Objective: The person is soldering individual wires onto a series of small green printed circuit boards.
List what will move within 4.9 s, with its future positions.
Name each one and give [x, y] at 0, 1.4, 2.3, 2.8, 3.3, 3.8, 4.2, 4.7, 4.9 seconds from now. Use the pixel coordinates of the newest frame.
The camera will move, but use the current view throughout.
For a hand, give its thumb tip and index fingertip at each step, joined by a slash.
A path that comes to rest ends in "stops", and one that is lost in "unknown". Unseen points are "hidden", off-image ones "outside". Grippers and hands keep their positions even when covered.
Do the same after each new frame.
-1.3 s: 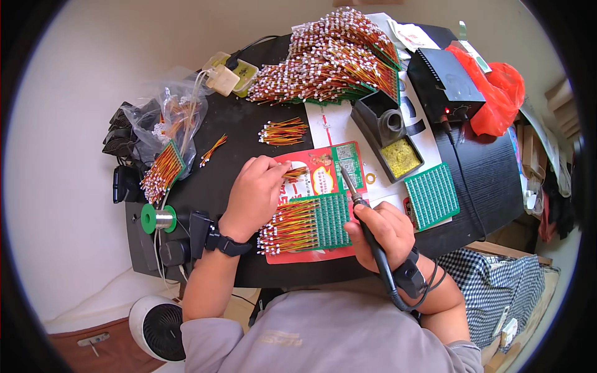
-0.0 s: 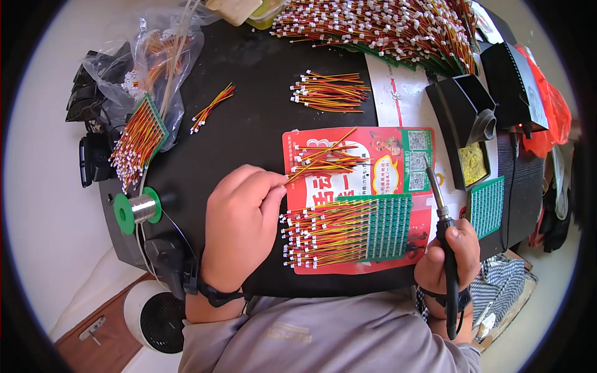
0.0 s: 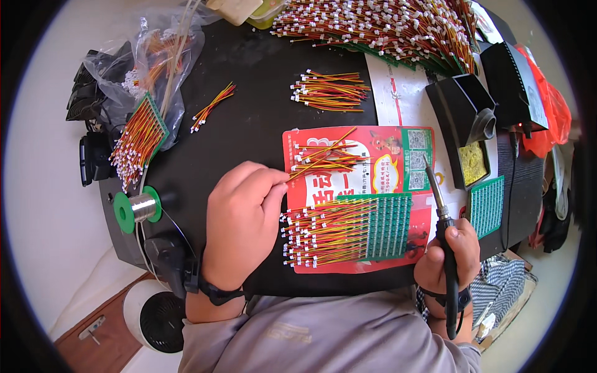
black soldering iron: [446, 227] [517, 192] [445, 249] [433, 254] [427, 254] stops
red and yellow wire with white connector: [310, 166] [337, 198] [369, 208] [376, 222] [369, 216] [368, 216] [367, 217] [367, 217] [364, 221]
left hand: [278, 186]/[278, 177] [345, 230]/[348, 220] [345, 235]/[363, 218] [356, 236]/[364, 223] [351, 234]/[360, 215] [348, 238]/[359, 215] [343, 234]/[361, 218] [347, 239]/[358, 217] [343, 234]/[362, 222]
right hand: [421, 248]/[451, 227] [494, 202]/[519, 183] [421, 278]/[454, 243] [415, 272]/[443, 246] [410, 271]/[439, 247] [406, 269]/[437, 245] [405, 269]/[436, 244] [412, 273]/[442, 247] [410, 272]/[439, 249]

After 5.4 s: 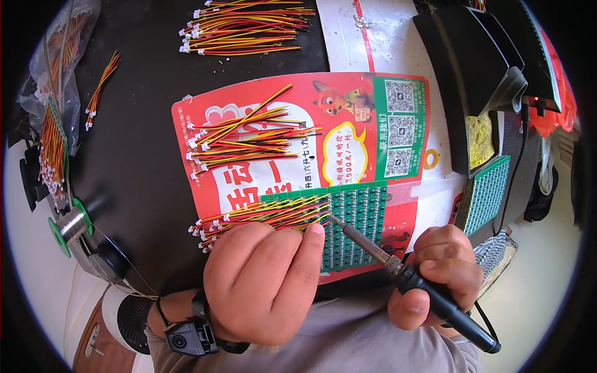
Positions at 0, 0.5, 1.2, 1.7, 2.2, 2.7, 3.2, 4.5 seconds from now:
black soldering iron: [407, 278] [408, 280] [410, 279] [408, 277] [422, 281] [430, 274] [431, 275] [417, 281]
red and yellow wire with white connector: hidden hidden hidden hidden hidden [230, 163] [248, 224] [329, 230]
left hand: [301, 253]/[308, 229] [301, 253]/[308, 228] [295, 241]/[311, 224] [301, 247]/[307, 225] [299, 235]/[315, 219] [192, 178]/[184, 183] [226, 230]/[237, 214] [302, 251]/[313, 233]
right hand: [380, 298]/[425, 267] [382, 301]/[426, 269] [384, 299]/[427, 265] [384, 298]/[428, 267] [405, 306]/[442, 267] [415, 286]/[448, 260] [413, 292]/[449, 261] [392, 300]/[435, 269]

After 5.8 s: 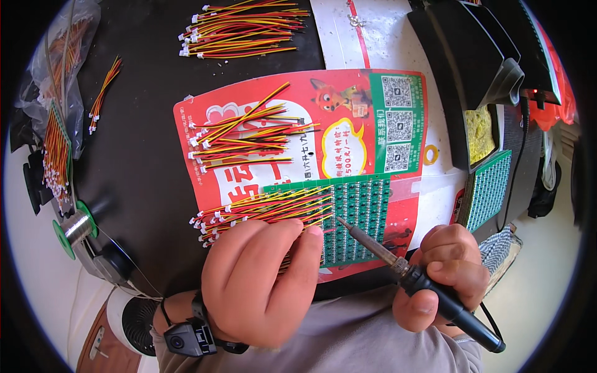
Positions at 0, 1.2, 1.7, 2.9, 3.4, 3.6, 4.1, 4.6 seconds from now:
black soldering iron: [413, 279] [408, 277] [410, 277] [410, 282] [420, 281] [427, 281] [434, 279] [439, 285]
red and yellow wire with white connector: [248, 164] [248, 164] [248, 164] [248, 164] [248, 164] [248, 164] [239, 161] [203, 241]
left hand: [300, 247]/[305, 228] [288, 246]/[309, 231] [291, 242]/[309, 229] [290, 242]/[308, 225] [296, 241]/[303, 224] [271, 244]/[274, 229] [195, 177]/[193, 170] [184, 259]/[166, 195]
right hand: [389, 297]/[432, 268] [379, 296]/[424, 265] [387, 297]/[428, 267] [385, 302]/[428, 269] [397, 308]/[437, 268] [414, 306]/[446, 270] [435, 312]/[456, 264] [444, 327]/[464, 270]

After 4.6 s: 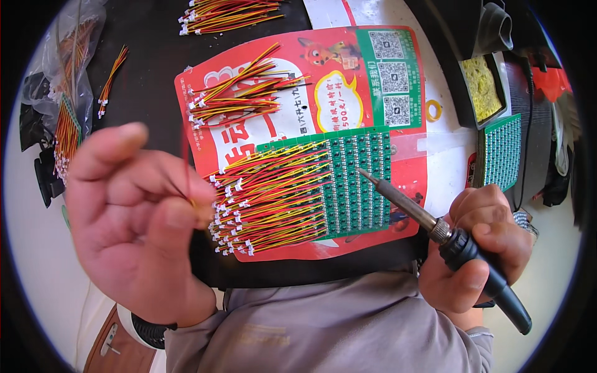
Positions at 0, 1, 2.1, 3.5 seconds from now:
black soldering iron: [457, 247] [442, 243] [419, 248] hidden
red and yellow wire with white connector: [188, 177] [318, 237] [325, 192] [323, 196]
left hand: [171, 203]/[159, 136] [281, 227]/[298, 218] [305, 221]/[309, 193] [306, 225]/[309, 199]
right hand: [466, 297]/[483, 231] [445, 286]/[467, 231] [388, 269]/[439, 232] unknown

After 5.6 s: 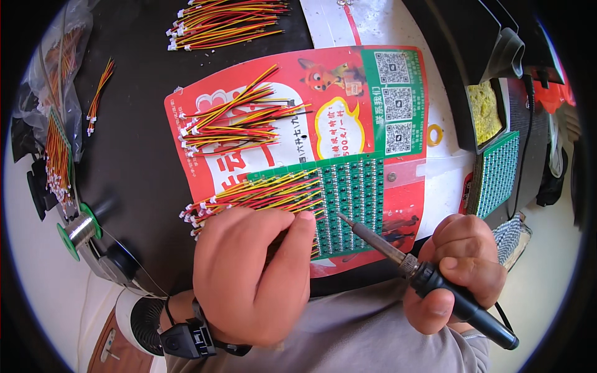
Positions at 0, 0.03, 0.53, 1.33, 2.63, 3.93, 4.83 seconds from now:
black soldering iron: [424, 278] [424, 278] [422, 276] [414, 269] [524, 231] [523, 221] [520, 230]
strand of silver solder wire: [132, 260] [132, 260] [132, 260] [132, 260] [132, 260] [132, 260] [145, 245]
left hand: [289, 227]/[306, 220] [290, 228]/[303, 217] [293, 231]/[294, 212] [298, 234]/[302, 213] [303, 224]/[304, 214] [222, 308]/[212, 309] [187, 289]/[186, 290]
right hand: [402, 306]/[447, 266] [402, 306]/[447, 266] [391, 307]/[444, 265] [378, 297]/[431, 254] [492, 257]/[541, 236] [542, 225]/[532, 211] [551, 217]/[538, 220]

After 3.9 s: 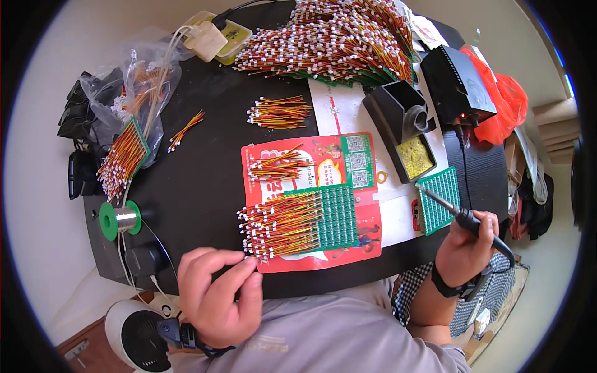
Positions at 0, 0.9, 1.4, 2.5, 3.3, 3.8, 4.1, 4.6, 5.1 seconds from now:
black soldering iron: [466, 220] [444, 212] [406, 210] [400, 210] [397, 211] [411, 184] [429, 150] [415, 144] [390, 200]
strand of silver solder wire: [162, 248] [170, 257] [155, 269] [180, 213] [183, 213] [181, 227] [167, 263] [160, 258] hidden
left hand: [248, 274]/[246, 263] [197, 303]/[198, 300] [203, 319]/[204, 315] [280, 232]/[282, 222] [287, 227]/[289, 216] [272, 259]/[272, 256] [229, 324]/[224, 320] [199, 311]/[191, 314] [249, 173]/[251, 162]
right hand: [484, 216]/[473, 211] [471, 197]/[450, 199] [445, 210]/[419, 201] [430, 188]/[406, 196] [426, 189]/[403, 197] [435, 196]/[424, 181] [419, 164]/[429, 143] [413, 165]/[419, 144] [373, 224]/[381, 212]

